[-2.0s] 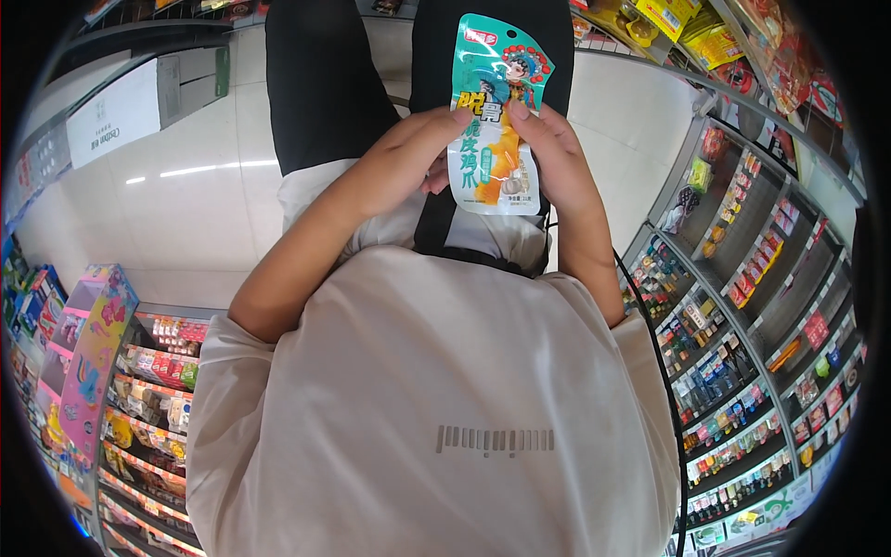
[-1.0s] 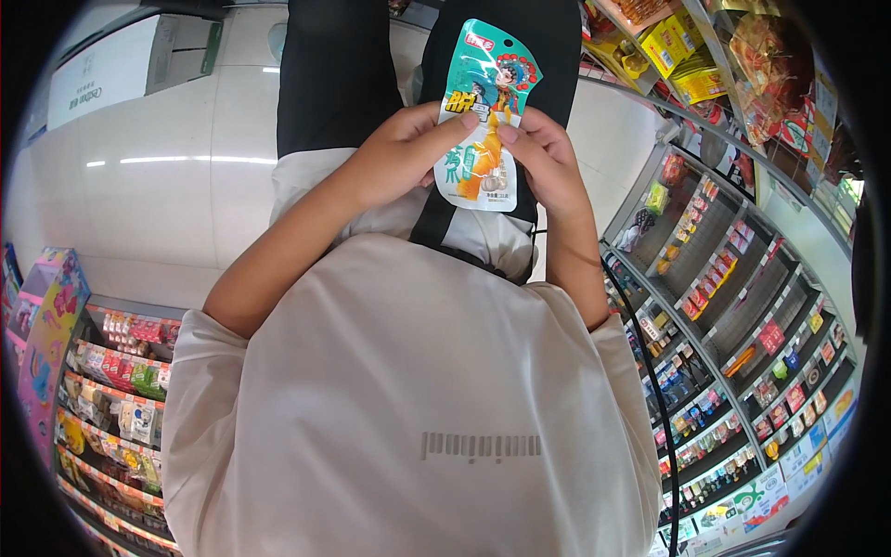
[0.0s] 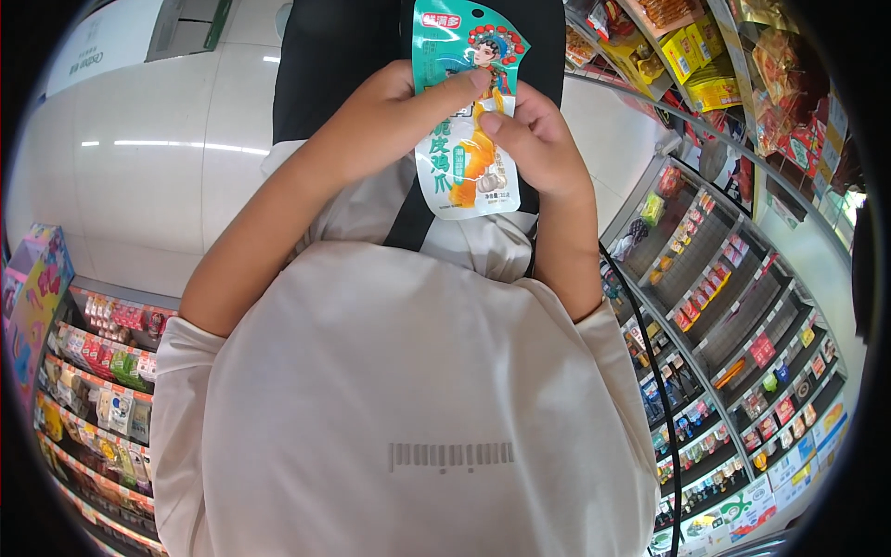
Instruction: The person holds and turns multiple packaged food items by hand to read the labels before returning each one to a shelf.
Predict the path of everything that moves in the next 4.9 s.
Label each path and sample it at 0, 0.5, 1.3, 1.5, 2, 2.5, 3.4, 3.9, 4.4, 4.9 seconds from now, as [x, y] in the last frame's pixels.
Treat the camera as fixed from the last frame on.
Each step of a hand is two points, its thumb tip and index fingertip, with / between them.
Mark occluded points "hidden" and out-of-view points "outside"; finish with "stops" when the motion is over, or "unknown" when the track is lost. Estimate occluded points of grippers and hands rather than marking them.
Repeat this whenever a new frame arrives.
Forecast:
teal and white chicken feet snack pouch: [466, 111] [475, 121] [549, 153] [557, 152] [559, 138] [553, 116] [556, 107] [544, 110] [541, 101] [542, 101]
left hand: [484, 80]/[493, 94] [491, 81]/[506, 92] [566, 129]/[559, 139] [568, 139]/[560, 146] [546, 208]/[549, 189] [540, 172]/[540, 166] [552, 162]/[548, 157] [512, 105]/[519, 119] [524, 112]/[533, 109] [528, 113]/[539, 110]
right hand: [481, 122]/[462, 90] [492, 130]/[476, 90] [580, 103]/[563, 94] [595, 112]/[579, 99] [604, 107]/[592, 91] [611, 88]/[594, 75] [618, 94]/[594, 98] [591, 85]/[570, 84] [569, 92]/[552, 90] [582, 81]/[556, 88]

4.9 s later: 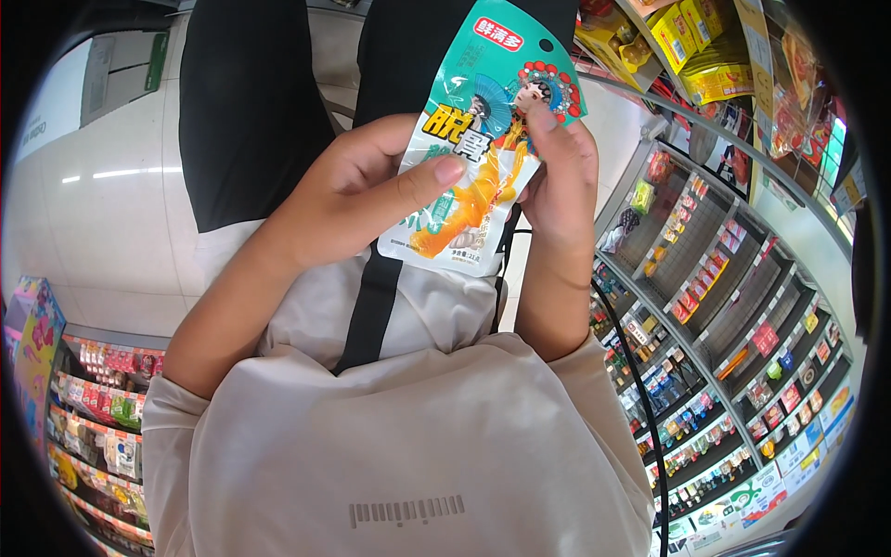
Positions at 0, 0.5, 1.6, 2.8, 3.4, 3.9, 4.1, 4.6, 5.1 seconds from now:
teal and white chicken feet snack pouch: [480, 139] [475, 151] [438, 124] [365, 115] [365, 119] [363, 132] [385, 87] [392, 93] [412, 105]
left hand: [455, 169]/[478, 152] [451, 177]/[476, 162] [412, 133]/[441, 135] [328, 203]/[392, 178] [320, 262]/[400, 213] [294, 305]/[375, 279] [355, 112]/[393, 115] [363, 111]/[397, 118] [385, 112]/[416, 122]
right hand: [542, 99]/[504, 112] [565, 96]/[497, 88] [504, 105]/[498, 150] [430, 48]/[439, 99] [440, 53]/[442, 102] [451, 60]/[440, 104] [444, 54]/[435, 97] [452, 64]/[441, 100] [485, 86]/[470, 125]

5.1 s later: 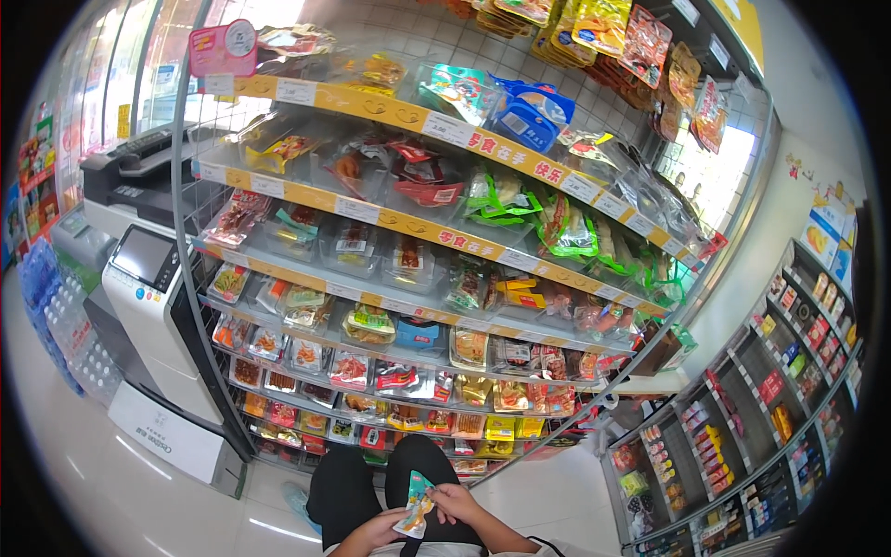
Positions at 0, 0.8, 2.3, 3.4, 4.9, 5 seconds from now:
teal and white chicken feet snack pouch: [415, 505] [429, 500] [434, 503] [424, 509] [454, 500] [454, 499]
left hand: [407, 511]/[420, 514] [409, 510]/[407, 511] [424, 511]/[422, 505] [410, 516]/[411, 512] [453, 505]/[455, 498] [454, 503]/[456, 498]
right hand: [431, 491]/[433, 504] [452, 490]/[462, 507] [457, 496]/[448, 491] [445, 496]/[440, 497] [458, 498]/[453, 497] [460, 498]/[455, 497]

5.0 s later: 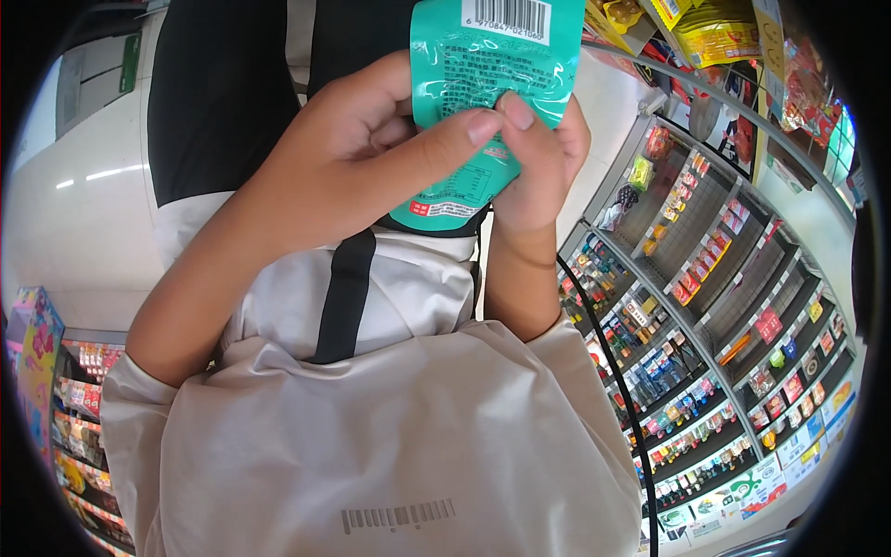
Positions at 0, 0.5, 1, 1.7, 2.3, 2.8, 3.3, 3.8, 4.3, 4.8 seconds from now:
teal and white chicken feet snack pouch: [486, 100] [467, 90] [448, 83] [454, 93] [456, 95] [459, 97] [457, 95] [463, 101] stops
left hand: [481, 126]/[494, 97] [441, 119]/[460, 97] [415, 112]/[445, 91] [436, 122]/[459, 105] [438, 126]/[463, 104] [442, 131]/[467, 106] [441, 130]/[465, 104] [443, 135]/[459, 114] [439, 137]/[454, 116] unknown
right hand: [512, 105]/[491, 88] [482, 82]/[460, 77] [462, 70]/[441, 75] [472, 87]/[458, 76] [463, 89]/[453, 79] [480, 90]/[462, 84] [481, 96]/[465, 79] [472, 101]/[471, 62] stops

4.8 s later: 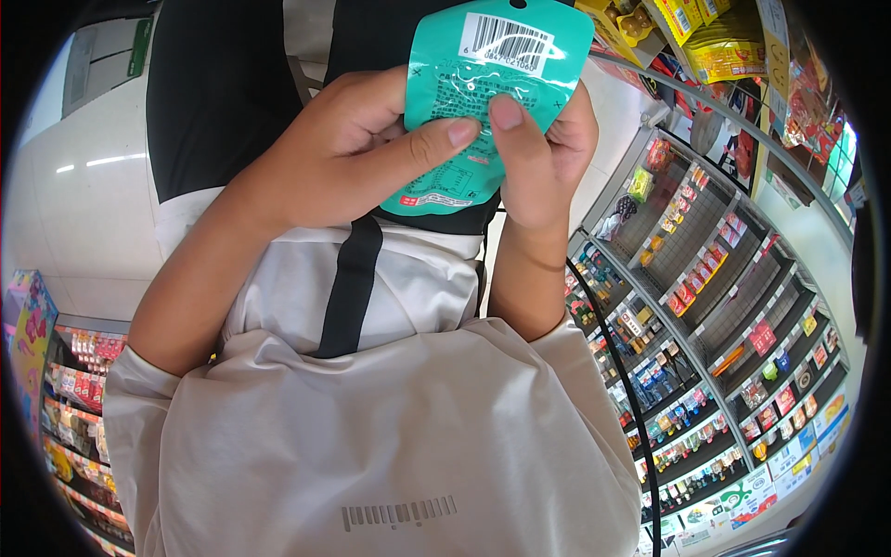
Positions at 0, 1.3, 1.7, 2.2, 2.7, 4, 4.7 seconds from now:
teal and white chicken feet snack pouch: [483, 104] [496, 48] hidden hidden hidden hidden hidden
right hand: [497, 100]/[497, 68] [516, 70]/[481, 73] unknown

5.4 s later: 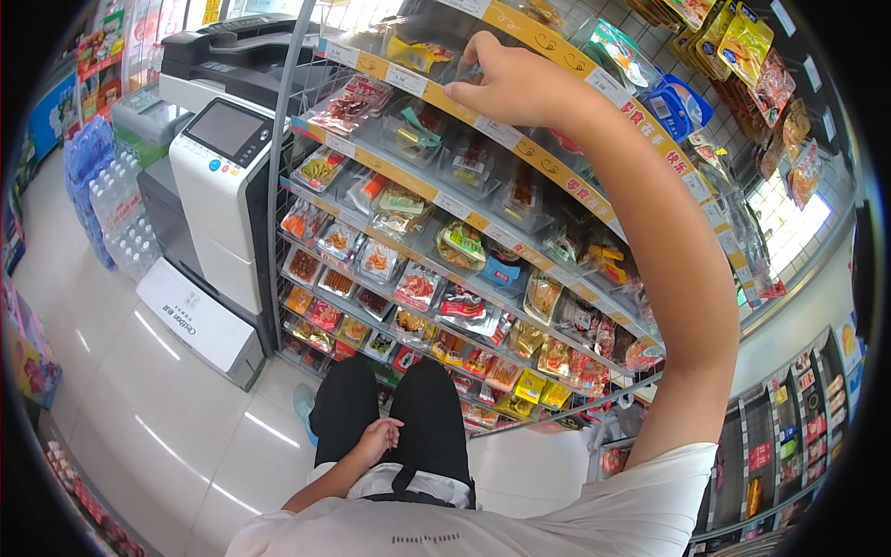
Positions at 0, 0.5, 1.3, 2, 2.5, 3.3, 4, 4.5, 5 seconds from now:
gold-topped clear beef tendon snack packet: [416, 130] [416, 130] [416, 130] [427, 117] [450, 440] [482, 443] [489, 457] [471, 458] [463, 448]
left hand: [390, 424]/[401, 426] [390, 424]/[400, 426] [389, 427]/[399, 427] [390, 429]/[400, 428] [388, 425]/[403, 434] [472, 445]/[466, 448] [484, 433]/[481, 433] [477, 449]/[475, 445] [469, 439]/[466, 435]
right hand: [458, 90]/[477, 59] [461, 95]/[490, 63] [433, 153]/[439, 145] [469, 139]/[483, 130] [497, 405]/[488, 406] [520, 449]/[509, 451] [506, 482]/[495, 475] [461, 479]/[449, 479] [457, 472]/[447, 473]

